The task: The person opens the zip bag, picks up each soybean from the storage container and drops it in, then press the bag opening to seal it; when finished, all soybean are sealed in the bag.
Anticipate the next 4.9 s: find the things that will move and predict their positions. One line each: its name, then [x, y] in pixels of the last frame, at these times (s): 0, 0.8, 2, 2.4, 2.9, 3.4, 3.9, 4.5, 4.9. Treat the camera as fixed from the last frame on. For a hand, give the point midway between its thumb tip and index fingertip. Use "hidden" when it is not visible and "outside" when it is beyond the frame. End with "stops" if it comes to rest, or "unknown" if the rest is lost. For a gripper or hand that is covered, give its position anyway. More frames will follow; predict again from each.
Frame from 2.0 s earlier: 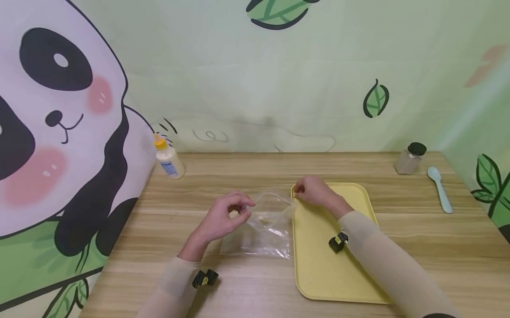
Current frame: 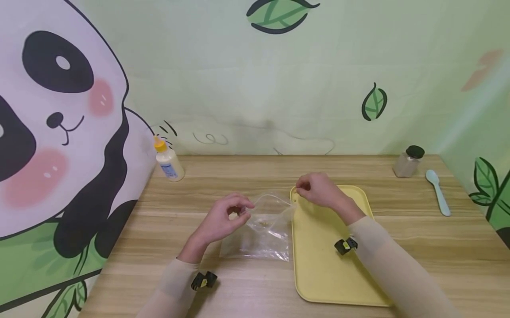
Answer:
small yellow soybean: [297, 189] [290, 186] [271, 199] hidden hidden hidden hidden hidden hidden
right hand: [291, 188] [284, 186] [267, 198] [272, 193] [279, 188] [285, 190] [289, 195] stops

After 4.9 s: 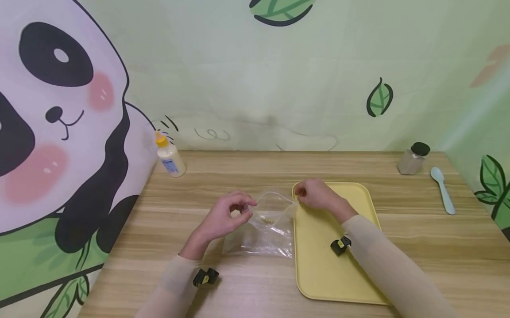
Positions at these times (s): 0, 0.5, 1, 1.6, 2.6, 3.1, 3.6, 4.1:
small yellow soybean: hidden hidden hidden [298, 190] [293, 185] [285, 186] [275, 195] [272, 197]
right hand: [292, 194] [291, 194] [293, 194] [292, 189] [288, 185] [281, 186] [272, 194] [269, 196]

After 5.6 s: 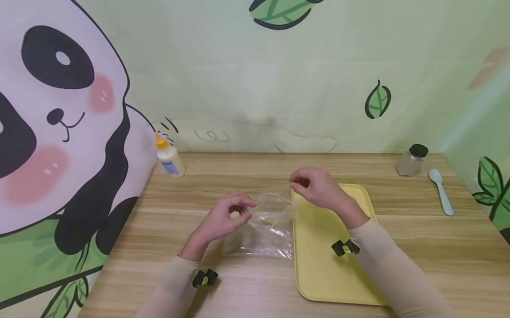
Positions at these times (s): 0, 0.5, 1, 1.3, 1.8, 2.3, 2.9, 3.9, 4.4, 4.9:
small yellow soybean: hidden hidden hidden hidden hidden hidden [304, 192] [303, 189] [301, 185] [296, 186]
right hand: [285, 183] [289, 182] [294, 184] [295, 185] [296, 186] [297, 189] [298, 191] [298, 188] [296, 186] [291, 187]

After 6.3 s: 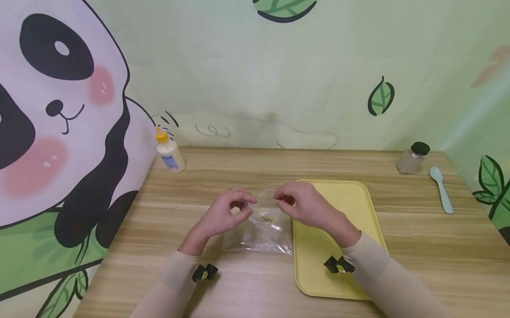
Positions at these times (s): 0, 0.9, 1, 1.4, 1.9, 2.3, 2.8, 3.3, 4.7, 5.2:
right hand: [271, 199] [271, 198] [271, 198] [277, 190] [282, 183] [286, 181] [290, 183] stops

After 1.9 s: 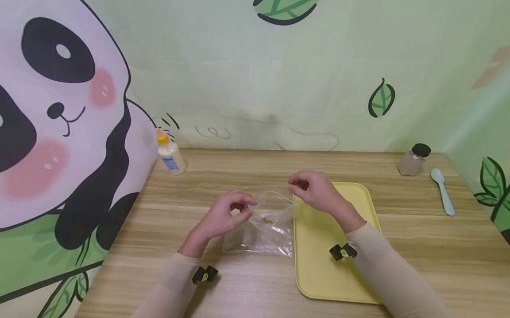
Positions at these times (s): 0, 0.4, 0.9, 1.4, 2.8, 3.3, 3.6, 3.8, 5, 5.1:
small yellow soybean: hidden hidden hidden hidden [299, 188] [297, 186] [294, 185] [292, 185] [273, 199] [273, 199]
right hand: [283, 185] [286, 182] [291, 184] [292, 189] [293, 187] [292, 186] [290, 185] [287, 186] [270, 198] [270, 198]

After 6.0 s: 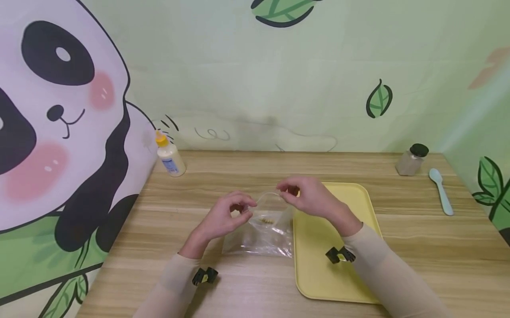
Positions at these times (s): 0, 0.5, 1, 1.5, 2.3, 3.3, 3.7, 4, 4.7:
right hand: [275, 191] [280, 185] [285, 182] [288, 182] [291, 186] stops

